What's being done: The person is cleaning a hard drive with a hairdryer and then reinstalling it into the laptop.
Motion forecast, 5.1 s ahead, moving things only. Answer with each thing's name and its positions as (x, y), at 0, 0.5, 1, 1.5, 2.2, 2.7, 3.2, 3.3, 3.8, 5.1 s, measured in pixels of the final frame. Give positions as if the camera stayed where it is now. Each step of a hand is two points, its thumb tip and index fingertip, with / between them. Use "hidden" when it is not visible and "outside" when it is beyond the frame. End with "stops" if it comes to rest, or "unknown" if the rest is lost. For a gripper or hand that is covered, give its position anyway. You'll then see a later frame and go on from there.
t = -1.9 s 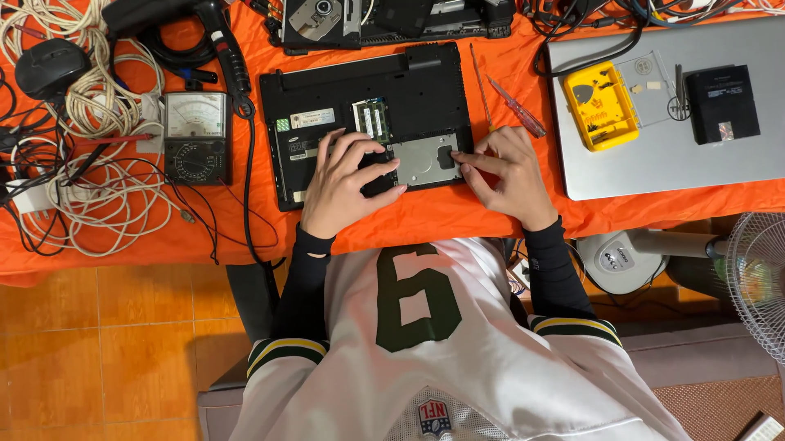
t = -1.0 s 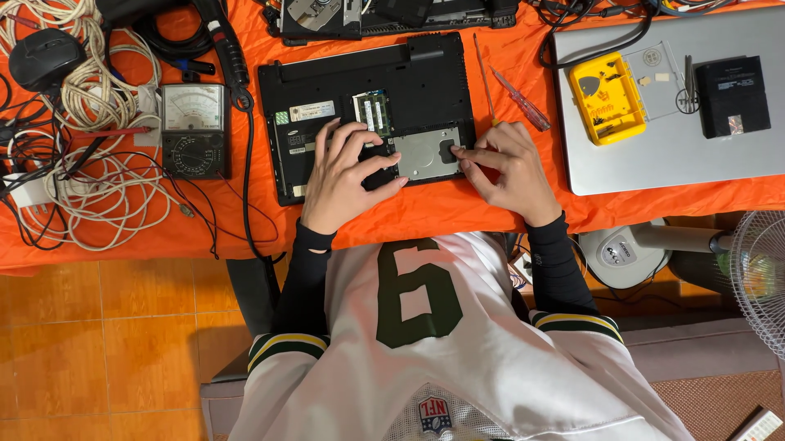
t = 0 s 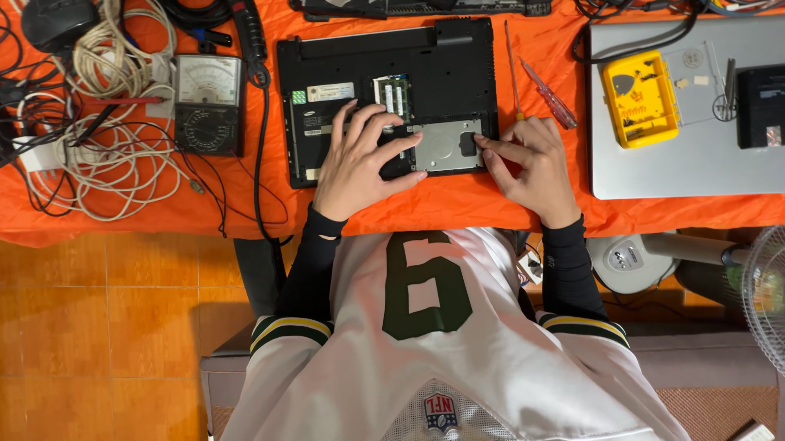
left hand: (421, 175)/(416, 140) (425, 173)/(417, 138) (421, 168)/(415, 148) (423, 177)/(414, 141) (421, 171)/(415, 139) (428, 175)/(423, 146) (425, 184)/(421, 154) (424, 184)/(420, 158) (423, 189)/(414, 167) (427, 185)/(421, 152)
right hand: (487, 154)/(479, 140) (496, 151)/(486, 137) (494, 165)/(481, 151) (488, 162)/(476, 149) (483, 156)/(477, 137) (496, 162)/(488, 146) (492, 168)/(484, 153) (492, 169)/(484, 154) (493, 175)/(483, 160) (516, 151)/(512, 136)

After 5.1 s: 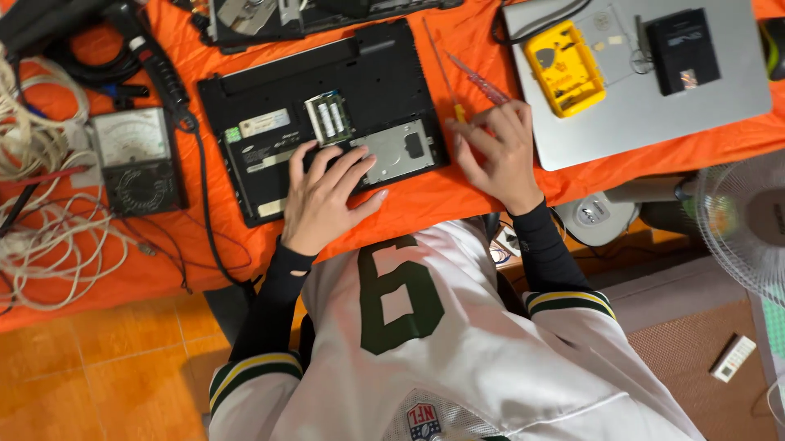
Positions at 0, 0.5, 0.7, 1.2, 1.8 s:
long screwdriver with yellow and red handle: (448, 83) (452, 87) (446, 95) (464, 126) (721, 92)
left hand: (381, 193)/(367, 162) (386, 192)/(369, 146) (387, 189)/(360, 140) stops
right hand: (457, 141)/(450, 127) (458, 129)/(471, 112) (462, 125)/(473, 113) (470, 142)/(478, 133) (771, 122)/(778, 107)

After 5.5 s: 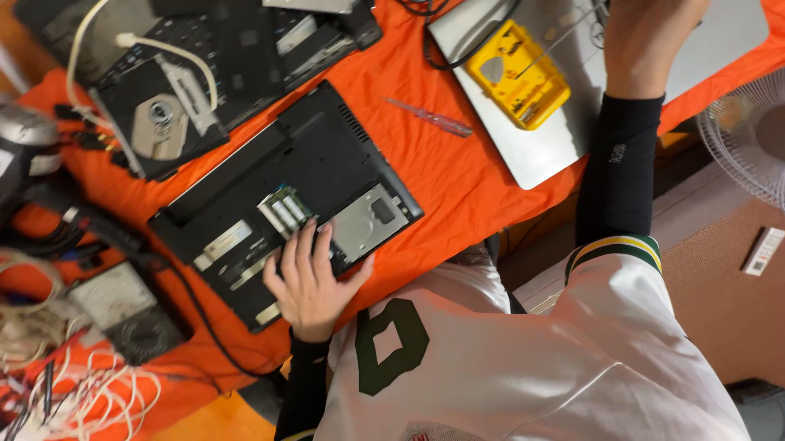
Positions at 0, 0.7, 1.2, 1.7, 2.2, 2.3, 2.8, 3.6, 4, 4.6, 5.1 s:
long screwdriver with yellow and red handle: hidden (589, 80) (569, 119) (512, 127) (520, 131) (518, 124) (508, 139) stops
left hand: (368, 247)/(323, 225) (373, 290)/(348, 252) (379, 286)/(338, 240) (387, 250)/(333, 209) (392, 238)/(334, 197) (393, 237)/(335, 196) (391, 221)/(346, 190) stops

